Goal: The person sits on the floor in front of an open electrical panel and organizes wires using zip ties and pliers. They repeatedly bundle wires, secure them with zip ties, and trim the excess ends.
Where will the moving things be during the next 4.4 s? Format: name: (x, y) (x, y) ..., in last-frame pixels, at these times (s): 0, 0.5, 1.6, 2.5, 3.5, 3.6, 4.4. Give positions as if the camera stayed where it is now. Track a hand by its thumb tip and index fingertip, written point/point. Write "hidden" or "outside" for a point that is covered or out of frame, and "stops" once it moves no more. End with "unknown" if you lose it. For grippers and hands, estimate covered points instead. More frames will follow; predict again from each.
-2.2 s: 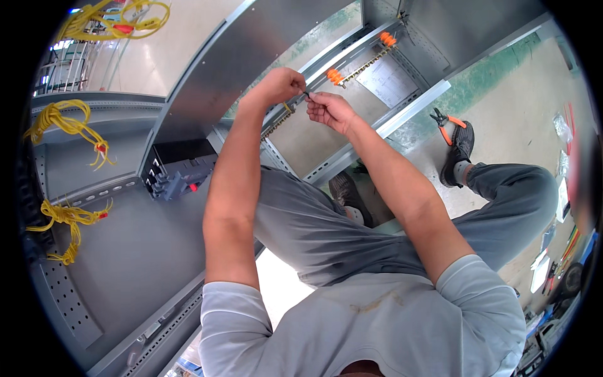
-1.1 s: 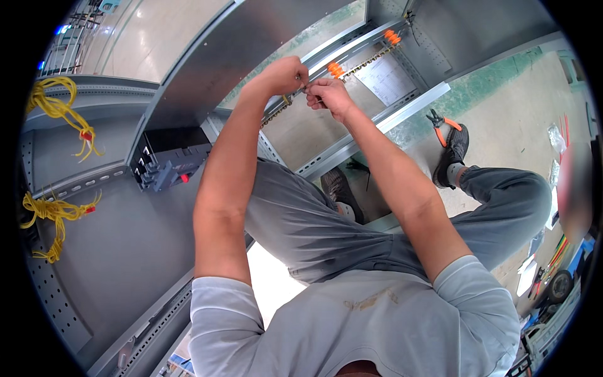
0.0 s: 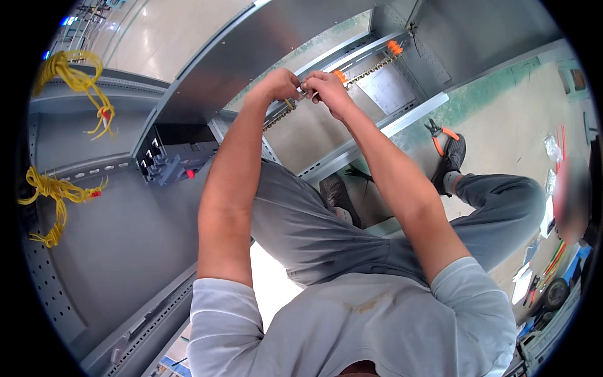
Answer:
orange-handled pliers: (438, 135) (438, 135) (438, 135) (427, 132) (316, 107) (315, 106) (338, 104)
left hand: (299, 97)/(295, 91) (296, 98)/(295, 94) (296, 89)/(285, 85) (276, 80)/(268, 77) (297, 82)/(294, 80) (297, 82)/(294, 80) (280, 85)/(282, 78)
right hand: (305, 84)/(305, 88) (315, 89)/(314, 91) (432, 130)/(428, 126) (429, 139)/(433, 135) (322, 81)/(305, 116) (320, 79)/(303, 114) (343, 88)/(329, 110)

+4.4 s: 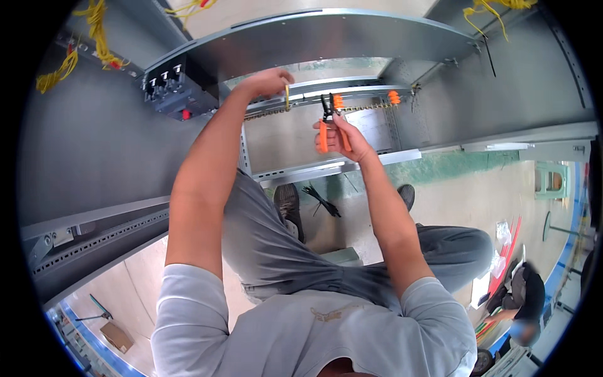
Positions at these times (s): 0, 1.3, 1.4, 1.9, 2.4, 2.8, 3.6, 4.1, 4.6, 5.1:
orange-handled pliers: (329, 123) (421, 100) (420, 98) (409, 107) (475, 68) (481, 55) (455, 78) (468, 198) (467, 230) (470, 229)
left hand: (286, 87)/(289, 82) (287, 92)/(286, 94) (287, 93)/(285, 94) (288, 93)/(286, 95) (280, 86)/(282, 81) (314, 126)/(316, 108) (308, 132)/(311, 115) (337, 144)/(345, 129) (351, 158)/(355, 143) (334, 150)/(340, 136)
right hand: (338, 112)/(317, 126) (413, 99)/(416, 106) (413, 98)/(417, 105) (407, 107)/(408, 111) (472, 68)/(455, 67) (476, 50)/(466, 55) (439, 79)/(435, 84) (459, 206)/(462, 207) (460, 239)/(462, 237) (462, 235)/(464, 238)

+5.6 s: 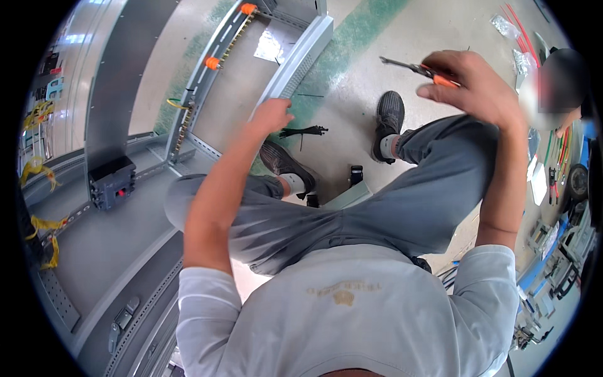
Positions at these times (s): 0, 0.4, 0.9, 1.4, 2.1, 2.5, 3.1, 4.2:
orange-handled pliers: (429, 74) (456, 155) (434, 204) (392, 229) (331, 296) (274, 323) (242, 321) (217, 284)
bundle of black zip ties: (304, 131) (309, 133) (335, 123) (330, 197) (238, 367) (218, 338) (191, 321) (175, 295)
left hand: (291, 118)/(286, 107) (305, 136)/(304, 128) (337, 130)/(331, 125) (334, 202)/(322, 192) (247, 360)/(248, 350) (226, 336)/(225, 326) (192, 315)/(196, 311) (177, 292)/(181, 290)
right hand: (425, 91)/(434, 69) (446, 170)/(449, 123) (427, 227)/(437, 197) (381, 248)/(397, 231) (326, 303)/(334, 287) (274, 330)/(273, 318) (243, 330)/(247, 320) (206, 254)/(211, 244)

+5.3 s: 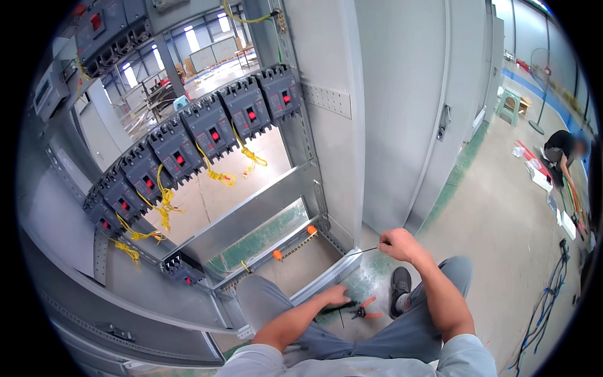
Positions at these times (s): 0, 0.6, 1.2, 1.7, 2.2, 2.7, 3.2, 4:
black zip tie: (363, 251) (365, 218) (365, 230) (365, 192) (308, 56) (308, 59) (301, 58) (298, 56)
left hand: (355, 292)/(352, 287) (274, 11)/(270, 28) (276, 11)/(279, 16) (291, 33)/(285, 44) (293, 58)/(296, 53) (292, 62)/(293, 54) (288, 60)/(290, 56) (291, 51)/(291, 53)
right hand: (385, 247)/(389, 244) (387, 225)/(391, 225) (385, 235)/(389, 233) (386, 201)/(391, 203) (331, 63)/(337, 65) (323, 66)/(328, 62) (312, 63)/(318, 58) (304, 57)/(309, 58)

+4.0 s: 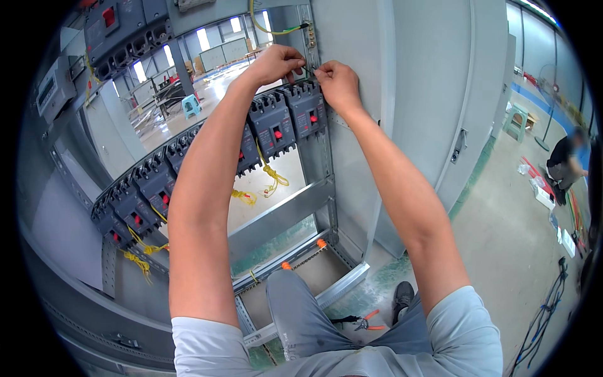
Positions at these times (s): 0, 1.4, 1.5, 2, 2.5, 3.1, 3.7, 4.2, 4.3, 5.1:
left hand: (303, 63)/(302, 66) (305, 62)/(303, 68) (306, 62)/(304, 68) (310, 65)/(310, 66) (308, 69)/(311, 66) (308, 60)/(304, 64) (311, 61)/(304, 66) (297, 72)/(295, 74) (294, 71)/(294, 72) (348, 196)/(348, 189)
right hand: (316, 71)/(320, 72) (315, 67)/(318, 68) (315, 66)/(318, 67) (315, 69)/(318, 69) (319, 68)/(320, 71) (324, 61)/(320, 62) (305, 60)/(304, 60) (324, 124)/(318, 124) (333, 161)/(327, 162) (371, 251)/(372, 254)

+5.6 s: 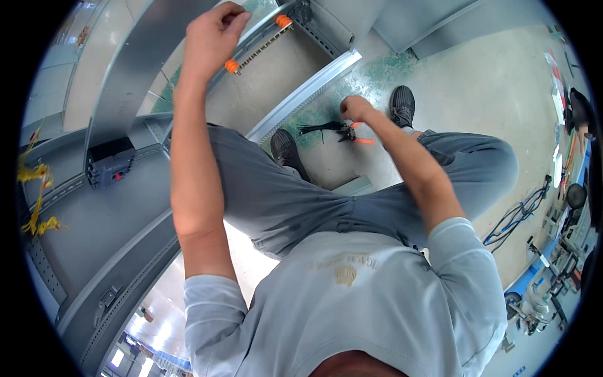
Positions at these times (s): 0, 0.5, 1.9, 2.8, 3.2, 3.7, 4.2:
left hand: (249, 15)/(243, 14) (266, 61)/(264, 55) outside outside outside unknown
right hand: (344, 115)/(345, 112) (338, 125)/(338, 123) (334, 7)/(327, 13) outside outside outside outside

